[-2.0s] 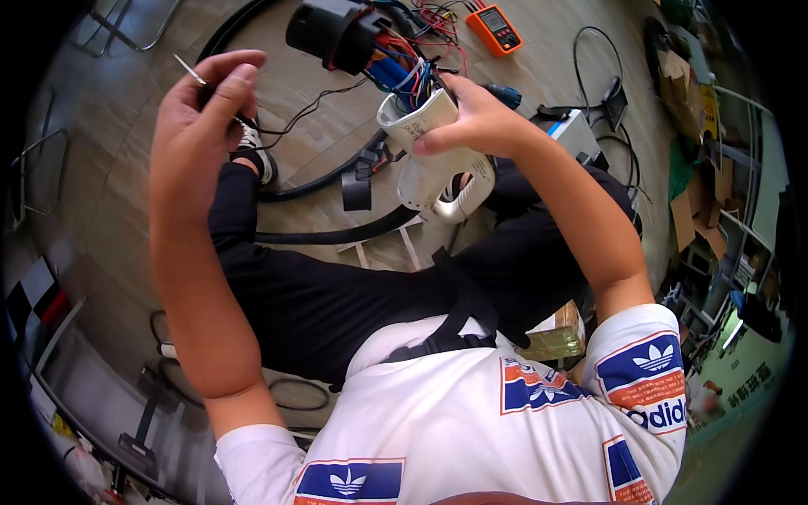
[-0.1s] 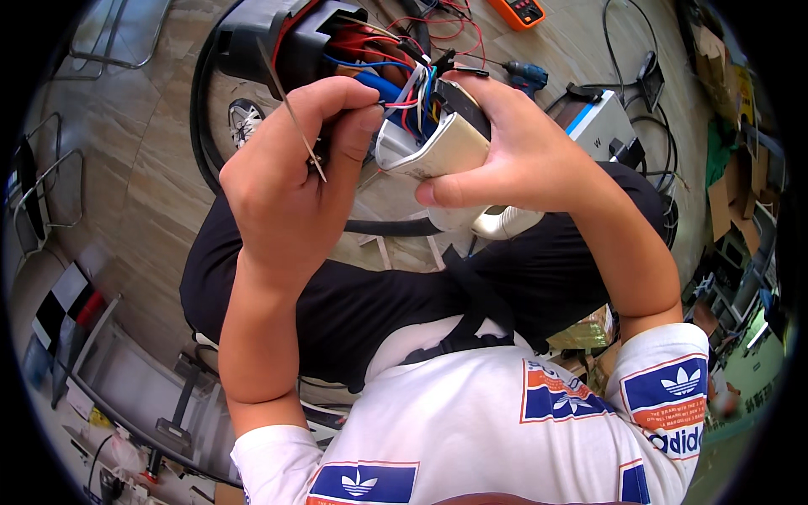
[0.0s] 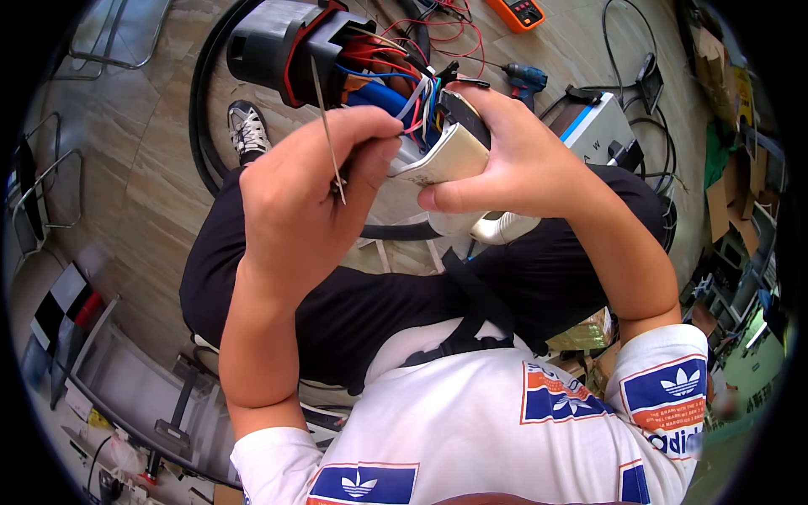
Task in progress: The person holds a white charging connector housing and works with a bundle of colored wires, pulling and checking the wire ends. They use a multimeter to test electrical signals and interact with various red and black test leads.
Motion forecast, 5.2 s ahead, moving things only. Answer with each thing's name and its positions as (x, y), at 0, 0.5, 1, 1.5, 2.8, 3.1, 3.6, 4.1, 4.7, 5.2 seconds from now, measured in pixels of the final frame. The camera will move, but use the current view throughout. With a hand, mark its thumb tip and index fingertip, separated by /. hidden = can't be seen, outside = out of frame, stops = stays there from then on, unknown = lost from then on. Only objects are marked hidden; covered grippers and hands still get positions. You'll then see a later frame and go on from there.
white charging connector with black plug head and colored wires: (439, 145) (458, 163) (454, 171) (465, 137) (441, 169) (456, 215) (497, 127) (481, 265) (490, 332) (522, 268)
black multimeter test probe: (338, 183) (149, 171) (211, 133) (318, 85) hidden hidden hidden hidden (310, 102) (310, 102)
left hand: (385, 139)/(384, 115) (160, 111)/(183, 76) (186, 94)/(205, 67) (325, 76)/(319, 73) (321, 182)/(366, 94) (266, 278)/(362, 84) (476, 442)/(225, 176) (223, 494)/(204, 385) (453, 491)/(453, 385) (518, 441)/(538, 347)
right hand: (430, 200)/(423, 115) (457, 205)/(435, 115) (461, 216)/(435, 124) (461, 177)/(456, 104) (443, 218)/(431, 139) (455, 248)/(426, 146) (481, 76)/(496, 46) (489, 85)/(539, 81) (485, 133)/(542, 113) (516, 57)/(530, 39)

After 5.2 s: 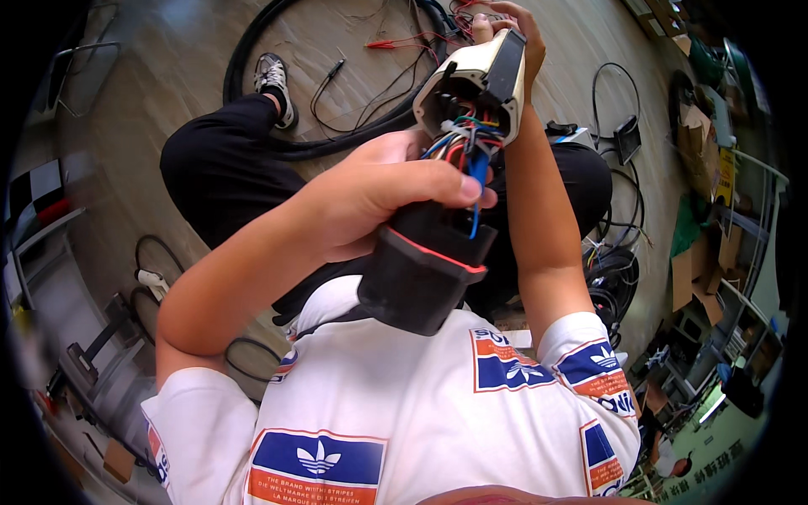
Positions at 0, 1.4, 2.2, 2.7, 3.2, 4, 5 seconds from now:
white charging connector with black plug head and colored wires: (470, 107) (466, 83) (438, 84) (436, 83) (439, 66) (422, 88) (428, 90)
left hand: (468, 194)/(483, 167) (466, 140)/(465, 129) (419, 128)/(424, 114) (409, 113)/(421, 103) (400, 99)/(411, 102) (398, 110)/(414, 110) (385, 105)/(382, 78)
right hand: (483, 15)/(493, 7) (469, 17)/(478, 8) (459, 17)/(470, 9) (459, 22)/(468, 14) (459, 27)/(466, 20) (459, 32)/(469, 23) (467, 42)/(478, 31)

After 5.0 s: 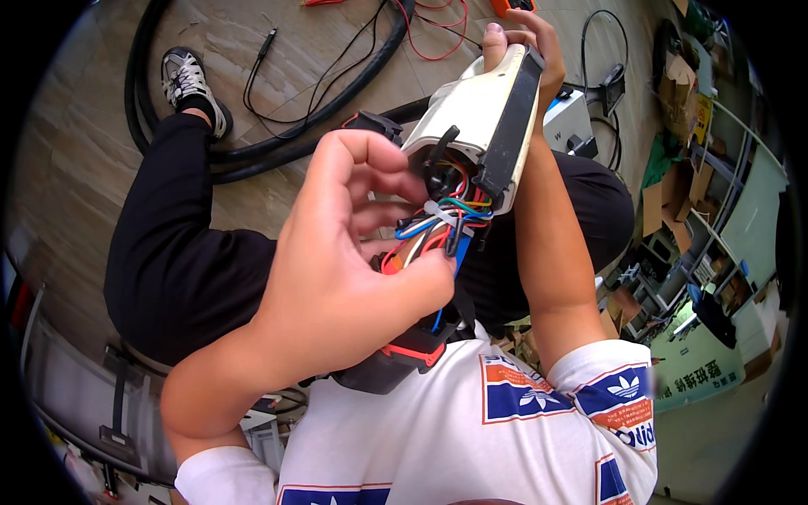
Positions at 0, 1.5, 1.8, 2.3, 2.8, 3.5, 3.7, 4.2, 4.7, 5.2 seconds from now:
white charging connector with black plug head and colored wires: (465, 149) (437, 144) (435, 142) (434, 135) (432, 131) (433, 129) (421, 126) (419, 84) (419, 63) (415, 67)
left hand: (437, 258)/(404, 160) (425, 252)/(434, 204) (433, 257)/(429, 196) (416, 246)/(437, 191) (417, 244)/(426, 183) (411, 239)/(429, 182) (398, 234)/(420, 178) (364, 112)/(378, 109) (356, 70)/(375, 75) (370, 82)/(385, 90)
right hand: (496, 29)/(515, 15) (485, 27)/(503, 11) (484, 27)/(501, 8) (480, 26)/(498, 11) (478, 26)/(494, 12) (466, 26)/(490, 20) (458, 27)/(472, 26) (472, 28)/(482, 16) (471, 17)/(478, 21) (465, 21)/(470, 22)

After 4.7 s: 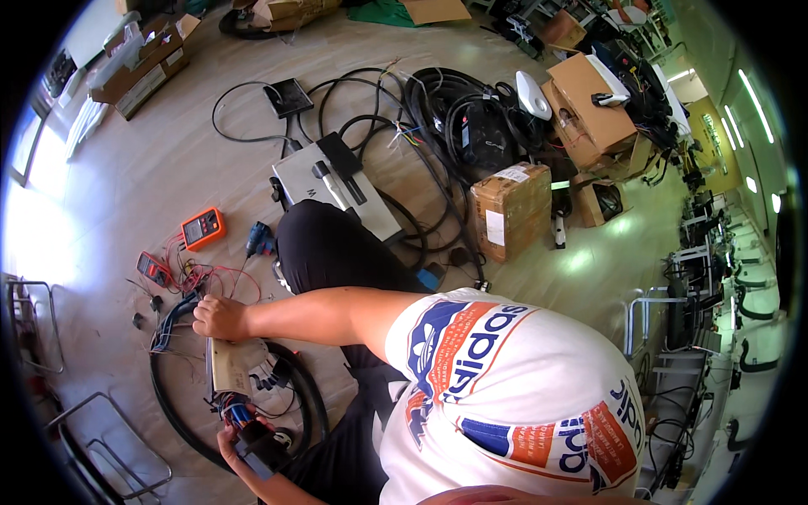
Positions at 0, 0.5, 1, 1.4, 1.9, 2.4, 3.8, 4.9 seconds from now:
white charging connector with black plug head and colored wires: (230, 379) (232, 380) (235, 379) (235, 381) (228, 365) (222, 348) (237, 365) (246, 405)
left hand: (223, 428)/(232, 408) (227, 424)/(239, 404) (230, 425)/(242, 404) (227, 425)/(241, 405) (215, 401)/(233, 388) (206, 386)/(222, 377) (217, 396)/(233, 393) (257, 386)/(237, 375)
right hand: (206, 332)/(208, 327) (210, 333)/(210, 329) (212, 335)/(213, 331) (212, 334)/(213, 331) (221, 317)/(216, 307) (228, 370)/(251, 372) (220, 419)/(229, 417) (259, 436)/(262, 431)

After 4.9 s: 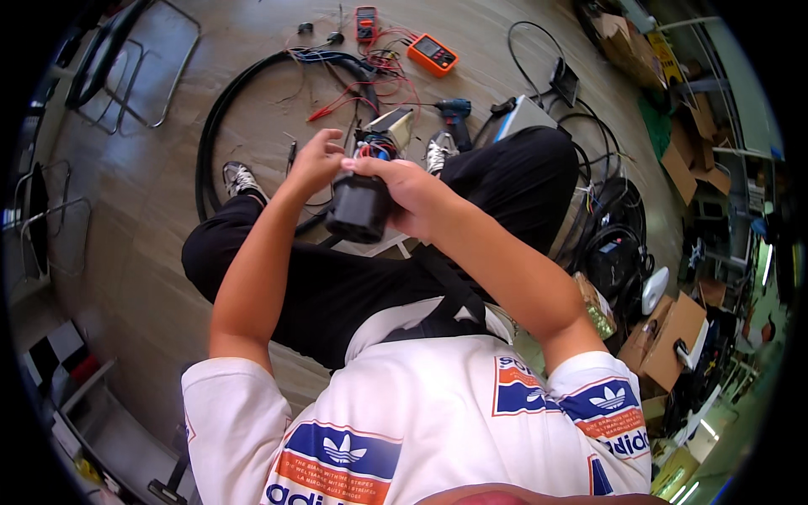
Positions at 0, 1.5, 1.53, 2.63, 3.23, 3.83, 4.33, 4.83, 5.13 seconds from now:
white charging connector with black plug head and colored wires: (379, 136) (381, 83) (387, 79) (425, 88) (387, 120) (377, 126) (371, 151) (350, 188) (374, 168)
left hand: (347, 154)/(343, 131) (385, 99)/(363, 65) (387, 96)/(364, 62) (382, 81)/(353, 40) (372, 94)/(362, 68) (376, 92)/(358, 57) (376, 94)/(359, 59) (377, 99)/(364, 65) (390, 94)/(375, 60)
right hand: (349, 161)/(344, 166) (405, 221)/(347, 175) (410, 219)/(349, 169) (480, 235)/(376, 183) (412, 305)/(337, 181) (436, 278)/(338, 186) (391, 328)/(338, 208) (349, 352)/(321, 237) (383, 350)/(336, 218)

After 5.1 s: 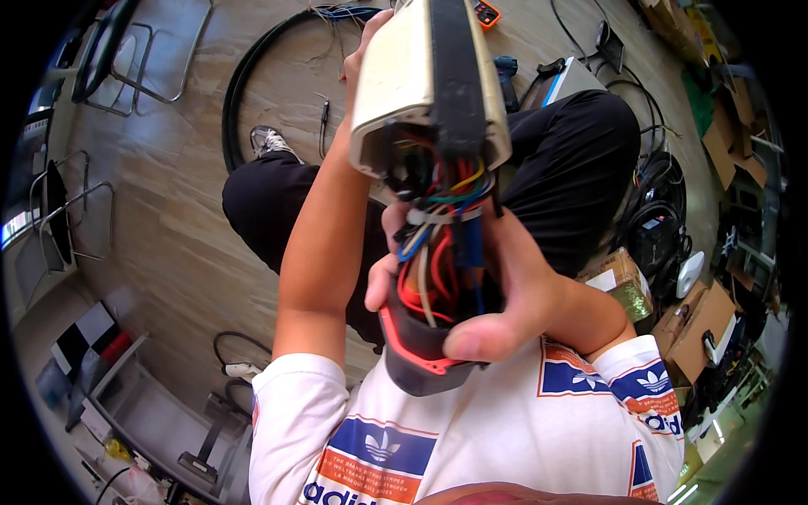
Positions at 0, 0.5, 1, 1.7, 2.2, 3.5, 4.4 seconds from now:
white charging connector with black plug head and colored wires: (432, 133) (502, 94) (488, 77) (433, 114) (391, 106) (401, 130) (402, 98)
left hand: (441, 50)/(421, 12) (453, 48)/(427, 11) (444, 47)/(426, 8) (356, 63)/(350, 41) (337, 166)/(335, 133) (349, 154)/(351, 132) (384, 148)/(383, 127)
right hand: (448, 358)/(390, 193) (557, 317)/(429, 160) (532, 290)/(417, 154) (472, 327)/(415, 177) (390, 305)/(371, 186) (379, 316)/(377, 198) (411, 267)/(387, 172)

